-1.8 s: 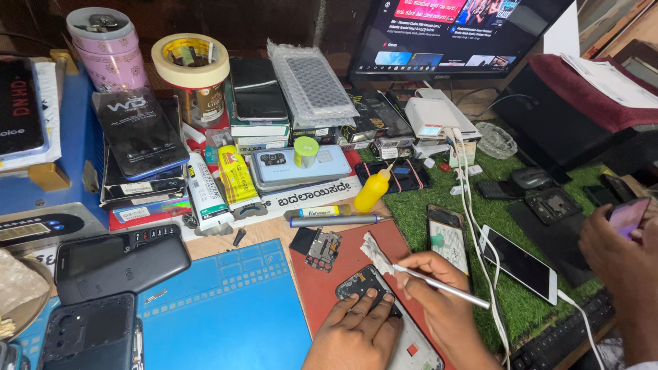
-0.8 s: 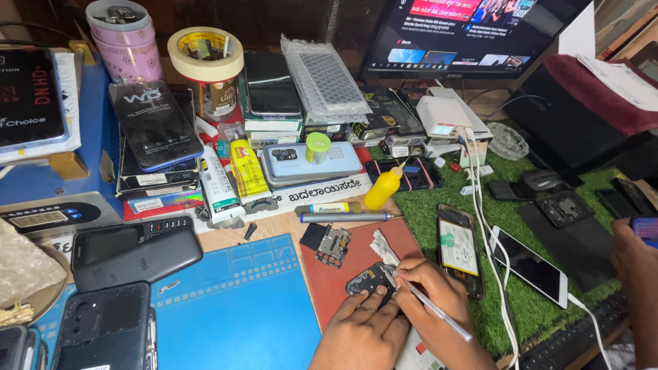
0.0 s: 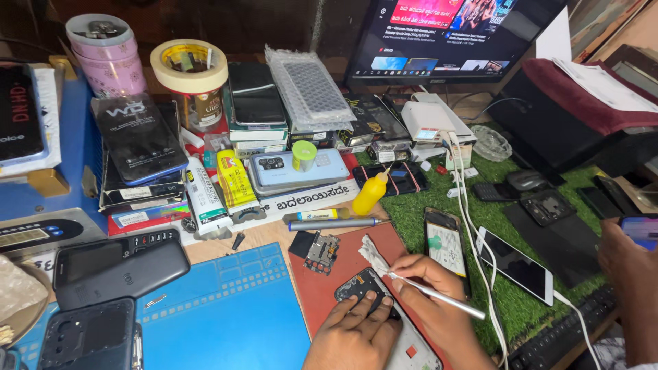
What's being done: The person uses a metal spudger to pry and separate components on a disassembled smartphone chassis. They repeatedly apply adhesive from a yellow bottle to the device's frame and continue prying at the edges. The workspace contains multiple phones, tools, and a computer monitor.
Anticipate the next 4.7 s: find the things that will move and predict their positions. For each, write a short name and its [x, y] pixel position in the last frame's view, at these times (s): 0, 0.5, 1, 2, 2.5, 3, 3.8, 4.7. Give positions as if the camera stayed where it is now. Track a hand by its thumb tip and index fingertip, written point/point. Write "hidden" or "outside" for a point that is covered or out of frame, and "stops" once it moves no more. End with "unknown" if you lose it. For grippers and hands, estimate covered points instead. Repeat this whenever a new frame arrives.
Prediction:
silver metal spudger: [436, 295] [431, 289] [422, 304] [422, 308] [415, 315] [414, 317] [412, 315] [418, 320]
right hand: [398, 284]/[396, 276] [392, 282]/[392, 276] [388, 284]/[394, 276] [388, 288]/[394, 281] [386, 296]/[395, 288] stops

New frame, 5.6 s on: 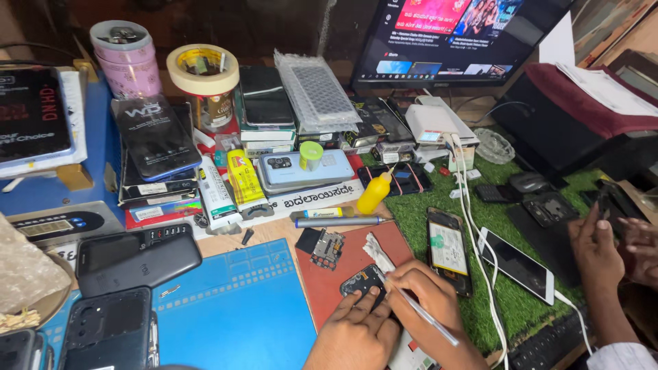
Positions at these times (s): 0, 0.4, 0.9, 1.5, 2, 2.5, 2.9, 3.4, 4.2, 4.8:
silver metal spudger: [422, 311] [428, 311] [450, 242] [415, 239] [449, 321] [452, 326] [454, 324] [459, 324] [466, 324] [479, 279]
yellow squeeze bottle: [374, 193] [374, 193] [374, 193] [399, 214] [429, 298] [423, 299] [422, 298] [421, 298] [430, 298] [441, 257]
right hand: [391, 290]/[397, 283] [396, 293]/[402, 288] [418, 211]/[411, 208] [396, 227]/[402, 199] [422, 311]/[425, 277] [420, 316]/[420, 282] [420, 314]/[421, 285] [421, 312]/[418, 285] [429, 312]/[426, 283] [443, 265]/[449, 238]

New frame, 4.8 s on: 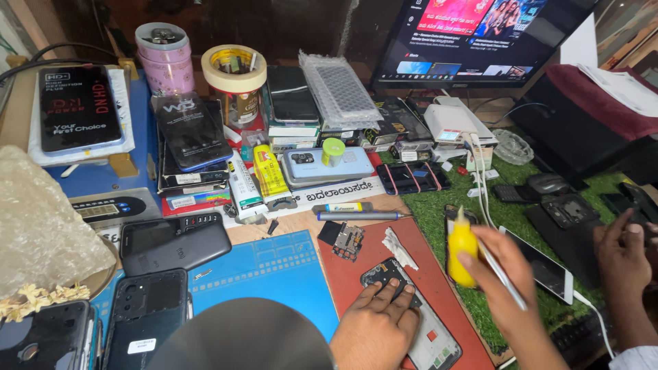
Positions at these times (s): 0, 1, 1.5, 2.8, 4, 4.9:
silver metal spudger: [500, 273] [464, 243] [445, 280] stops
yellow squeeze bottle: [462, 252] [394, 191] stops
right hand: [463, 259]/[470, 234] [436, 209]/[432, 199] [412, 276]/[408, 267] [413, 283]/[409, 271] stops

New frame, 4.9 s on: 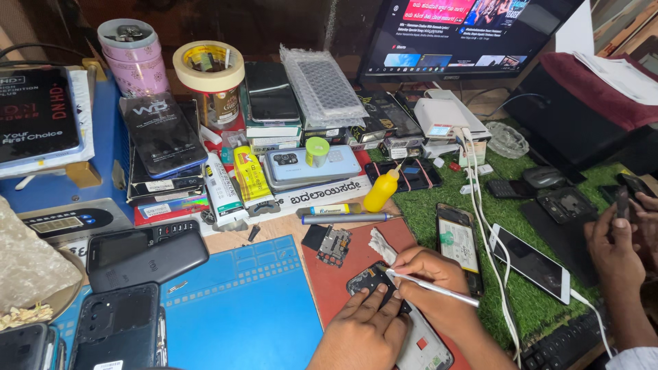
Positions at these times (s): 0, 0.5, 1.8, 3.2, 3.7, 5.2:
silver metal spudger: [432, 288] [428, 289] [432, 292] [428, 303] [428, 300] [430, 297]

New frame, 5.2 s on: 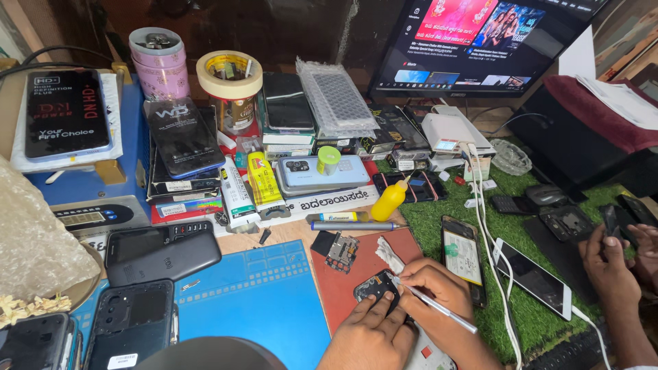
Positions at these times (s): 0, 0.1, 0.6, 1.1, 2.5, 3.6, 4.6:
silver metal spudger: [437, 306] [437, 306] [436, 308] [449, 313] [440, 323] [443, 334] [446, 334]
left hand: [400, 345]/[396, 331] [400, 345]/[396, 331] [399, 344]/[396, 329] [399, 343]/[397, 329] [401, 341]/[398, 324] [399, 341]/[398, 318] [401, 340]/[400, 317]
right hand: [404, 290]/[408, 285] [403, 290]/[408, 285] [405, 291]/[409, 284] [412, 292]/[418, 289] [407, 299]/[417, 296] [409, 309]/[418, 306] [410, 310]/[419, 308]

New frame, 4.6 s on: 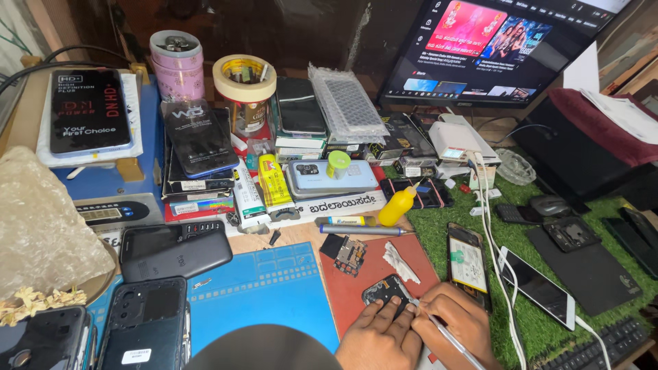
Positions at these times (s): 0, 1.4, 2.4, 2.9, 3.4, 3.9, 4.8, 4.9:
right hand: [417, 314]/[427, 313] [424, 326]/[433, 323] [428, 324]/[438, 321] [421, 317]/[427, 313] [420, 310]/[423, 307] [429, 321]/[432, 317] [424, 314]/[429, 308] [417, 304]/[421, 302]

